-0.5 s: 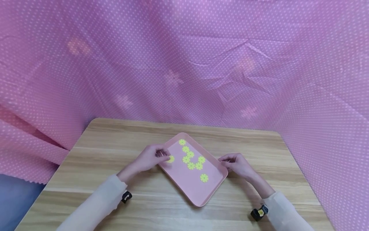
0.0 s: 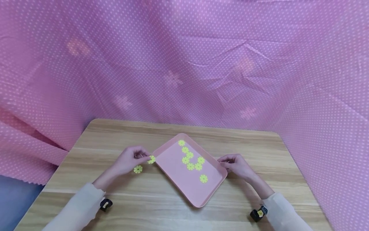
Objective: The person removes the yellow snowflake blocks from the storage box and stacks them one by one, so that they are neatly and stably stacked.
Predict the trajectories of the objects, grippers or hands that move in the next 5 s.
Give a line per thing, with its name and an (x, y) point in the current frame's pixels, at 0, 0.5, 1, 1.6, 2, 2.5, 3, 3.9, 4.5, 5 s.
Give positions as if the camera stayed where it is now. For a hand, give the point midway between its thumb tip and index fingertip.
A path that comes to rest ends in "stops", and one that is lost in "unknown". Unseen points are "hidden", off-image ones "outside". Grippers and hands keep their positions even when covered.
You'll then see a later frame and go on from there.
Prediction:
yellow snowflake block: (151, 159) (140, 167) (138, 169) stops
left hand: (148, 158) (137, 164) (134, 166) (136, 167) (136, 168) (137, 164) (153, 154) (179, 159) (183, 159) (183, 160)

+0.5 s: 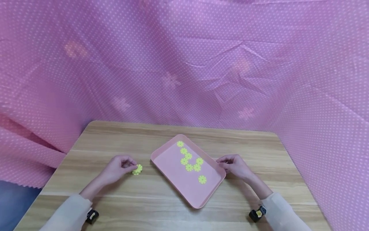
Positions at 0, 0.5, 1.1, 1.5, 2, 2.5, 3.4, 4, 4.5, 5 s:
left hand: (135, 166) (133, 168) (134, 169) (135, 169) (135, 166) (152, 155) (178, 160) (182, 160) (181, 161) (181, 163)

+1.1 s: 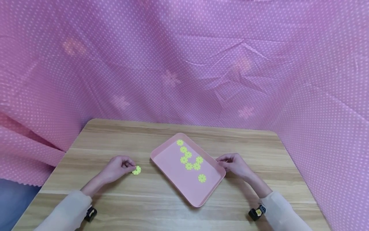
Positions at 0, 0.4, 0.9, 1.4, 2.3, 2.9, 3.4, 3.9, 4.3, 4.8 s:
left hand: (134, 168) (134, 168) (135, 165) (151, 154) (178, 159) (182, 159) (181, 160) (180, 162) (178, 161) (177, 159)

